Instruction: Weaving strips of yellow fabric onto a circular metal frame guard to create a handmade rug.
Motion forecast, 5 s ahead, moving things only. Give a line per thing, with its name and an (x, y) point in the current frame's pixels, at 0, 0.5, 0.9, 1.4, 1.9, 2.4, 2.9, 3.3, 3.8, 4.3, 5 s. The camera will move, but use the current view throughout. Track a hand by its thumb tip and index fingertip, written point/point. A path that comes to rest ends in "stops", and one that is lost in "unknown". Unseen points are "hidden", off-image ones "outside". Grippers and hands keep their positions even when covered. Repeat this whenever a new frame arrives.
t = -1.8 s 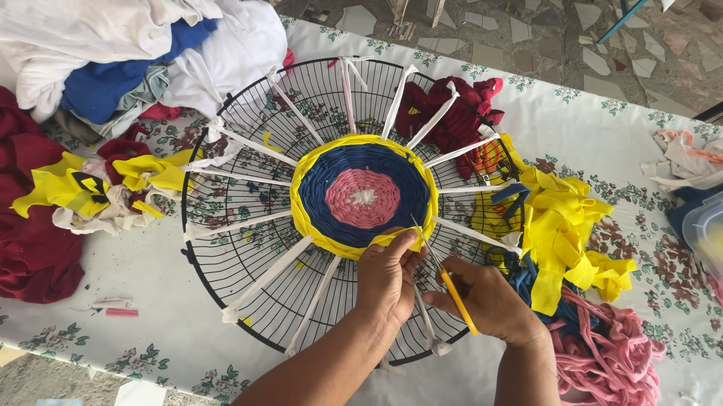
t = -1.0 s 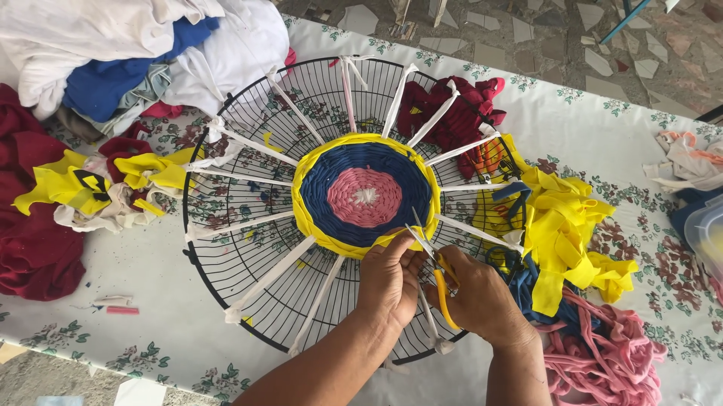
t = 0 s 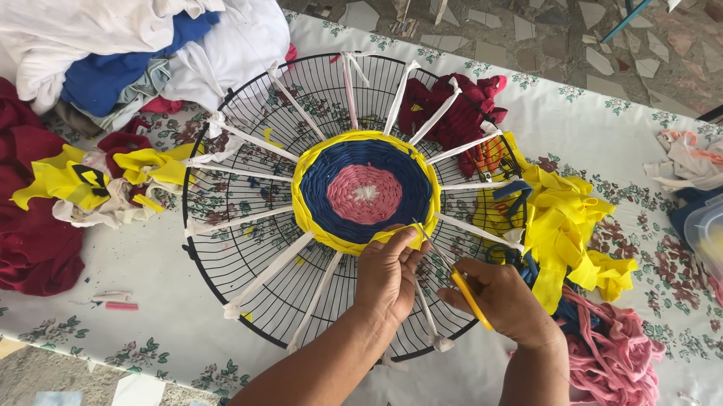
yellow-handled scissors: (455, 275) (464, 278) (462, 277) (471, 281) (452, 233) (468, 226) (469, 219) (458, 206) (454, 197) (449, 196) (438, 202)
yellow fabric strip end: (410, 235) (412, 239) (414, 241) (413, 244) (416, 238) (420, 239) (423, 231) (411, 230) (408, 227) (399, 226) (395, 224)
left hand: (410, 232)/(407, 228) (415, 240)/(408, 234) (418, 243)/(412, 238) (417, 245)/(408, 235) (420, 234)/(409, 234) (422, 266)/(419, 265) (418, 232)/(423, 225) (404, 220)/(410, 197) (405, 233)/(405, 226) (391, 230)/(409, 219) (400, 222)/(398, 207)
right hand: (443, 299)/(458, 292) (454, 308)/(460, 291) (451, 306)/(457, 288) (465, 316)/(468, 296) (419, 254)/(431, 231) (434, 242)/(445, 223) (435, 233)/(446, 218) (422, 223)/(434, 205) (422, 219)/(429, 194) (414, 217)/(425, 190) (408, 221)/(417, 199)

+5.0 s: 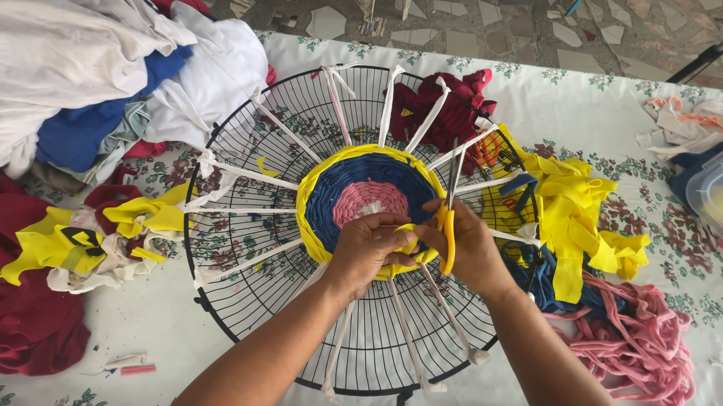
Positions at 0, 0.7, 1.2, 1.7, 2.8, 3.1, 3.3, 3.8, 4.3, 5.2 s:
yellow-handled scissors: (447, 210) (427, 259) (430, 258) (449, 267) (470, 270) (464, 265) (466, 266) (478, 220) (431, 213) (413, 259)
yellow fabric strip end: (407, 238) (398, 230) (401, 230) (405, 235) (408, 247) (408, 248) (408, 249) (403, 246) (404, 241) (389, 238)
left hand: (413, 236)/(406, 219) (397, 226)/(395, 212) (398, 226)/(397, 212) (402, 232)/(404, 221) (407, 243)/(414, 237) (407, 245)/(414, 239) (405, 244)/(411, 234) (397, 244)/(400, 223) (408, 257)/(398, 227) (381, 238)/(391, 233)
right hand: (420, 233)/(425, 209) (405, 287)/(429, 261) (410, 286)/(430, 264) (432, 296)/(443, 278) (464, 305)/(472, 283) (458, 302)/(465, 281) (462, 294)/(465, 273) (451, 262)/(451, 235) (407, 242)/(413, 212) (409, 287)/(428, 255)

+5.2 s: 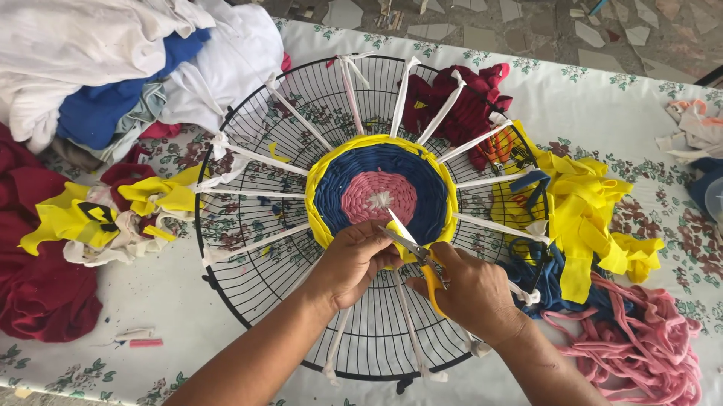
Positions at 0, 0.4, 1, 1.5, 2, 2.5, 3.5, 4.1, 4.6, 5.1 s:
yellow-handled scissors: (421, 257) (421, 256) (414, 255) (437, 212) (447, 199) (462, 217) (512, 192) (502, 202) (473, 240) (482, 226)
yellow fabric strip end: (398, 235) (398, 238) (393, 233) (400, 237) (413, 235) (425, 240) (416, 225) (400, 225) (395, 224) (391, 217)
wide yellow fabric strip: hidden hidden hidden hidden hidden hidden (452, 239) (458, 236) (505, 220) (500, 221)
left hand: (390, 234)/(400, 229) (391, 234)/(399, 233) (386, 231)/(395, 229) (395, 233)/(401, 227) (402, 235)/(412, 230) (423, 229)/(421, 232) (415, 208)/(416, 224) (426, 238)/(408, 228) (418, 228)/(404, 225) (426, 230)/(403, 216)
right hand: (416, 285)/(436, 253) (409, 284)/(433, 255) (400, 278)/(431, 256) (408, 242)/(410, 210) (423, 228)/(427, 200) (442, 238)/(454, 204) (472, 229)/(474, 189) (479, 219)/(483, 191) (436, 249)/(446, 223) (435, 242)/(444, 211)

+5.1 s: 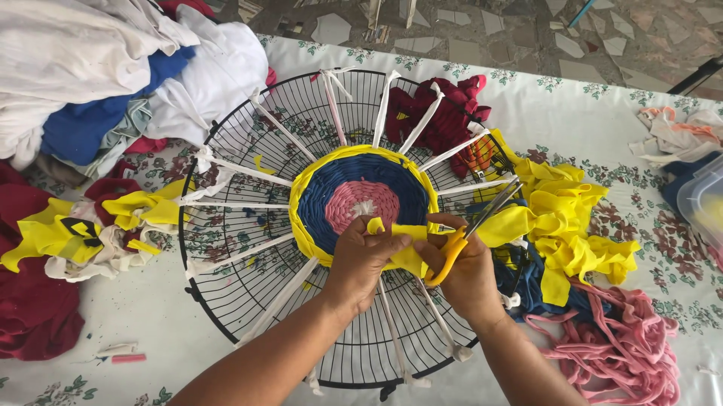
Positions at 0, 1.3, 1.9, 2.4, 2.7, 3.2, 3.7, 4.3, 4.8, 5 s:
yellow-handled scissors: (463, 235) (483, 241) (443, 277) (434, 285) (432, 282) (440, 285) (452, 290) (459, 288) (471, 292) (481, 277)
yellow fabric strip end: (375, 227) (393, 237) (382, 230) (381, 228) (381, 228) (378, 225) (380, 227) (385, 233) (387, 235) (391, 238)
wide yellow fabric strip: (480, 229) (455, 247) (461, 240) (457, 243) (456, 243) (455, 243) (453, 247) (453, 248) stops
left hand: (409, 239)/(387, 226) (426, 259)/(405, 236) (412, 250)/(398, 231) (413, 247)/(396, 231) (411, 245)/(395, 232) (410, 245)/(393, 229) (409, 246)/(395, 229) (413, 260)/(396, 235) (414, 266)/(400, 242) (416, 269)/(404, 234)
right hand: (418, 251)/(427, 220) (436, 259)/(449, 236) (415, 296)/(423, 264) (406, 303)/(419, 282) (405, 304)/(418, 283) (416, 309)/(427, 285) (432, 317)/(441, 294) (444, 325)/(457, 296) (461, 326)/(476, 306) (467, 308)/(470, 277)

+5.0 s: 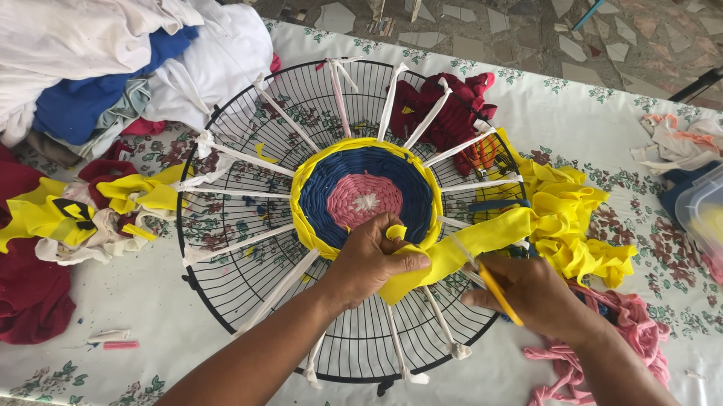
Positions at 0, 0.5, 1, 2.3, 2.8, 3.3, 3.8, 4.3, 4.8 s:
yellow-handled scissors: (483, 274) (471, 213) (478, 229) (458, 287) (465, 290) (465, 293) (477, 296) (491, 297) (479, 293)
wide yellow fabric strip: (456, 249) (437, 254) (443, 249) (462, 245) stops
right hand: (469, 305)/(472, 274) (441, 244)/(442, 216) (441, 255)/(441, 232) (440, 319)/(446, 277) (450, 324)/(452, 295) (449, 327)/(451, 299) (465, 328)/(469, 307) (491, 337)/(487, 310) (476, 337)/(469, 290)

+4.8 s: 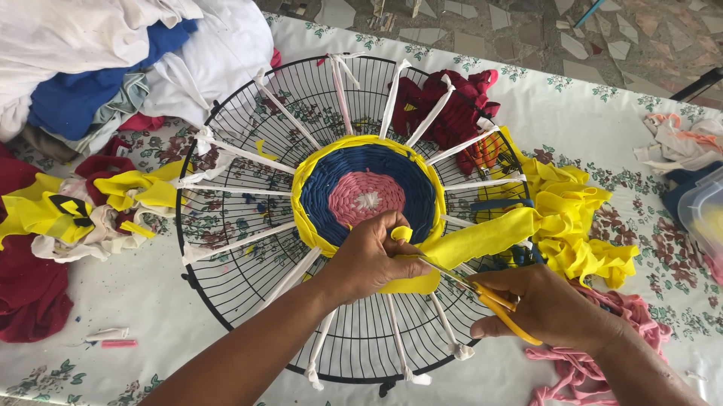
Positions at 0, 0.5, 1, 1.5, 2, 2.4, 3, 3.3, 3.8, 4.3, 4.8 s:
yellow-handled scissors: (480, 292) (485, 293) (486, 294) (481, 295) (516, 250) (528, 243) (524, 247) (534, 234) (469, 240) (466, 265) (421, 276)
yellow fabric strip end: (401, 233) (403, 237) (406, 242) (407, 241) (394, 227) (394, 228) (391, 228) (390, 229) (392, 228) (378, 221) (366, 215)
left hand: (422, 274)/(412, 240) (421, 277)/(414, 241) (415, 287)/(412, 249) (419, 286)/(415, 252) (418, 259)/(402, 217) (418, 249)/(402, 228) (427, 240)/(403, 228) (429, 241)/(400, 227) (431, 238)/(402, 224) (406, 238)/(388, 223) (394, 224)/(378, 213)
right hand: (477, 336)/(470, 289) (484, 332)/(477, 303) (492, 335)/(487, 310) (483, 332)/(485, 312) (505, 279)/(519, 229) (532, 265)/(550, 242) (527, 263)/(532, 240) (521, 271)/(539, 237) (436, 256)/(461, 230) (434, 276)/(453, 230) (411, 307)/(425, 261)

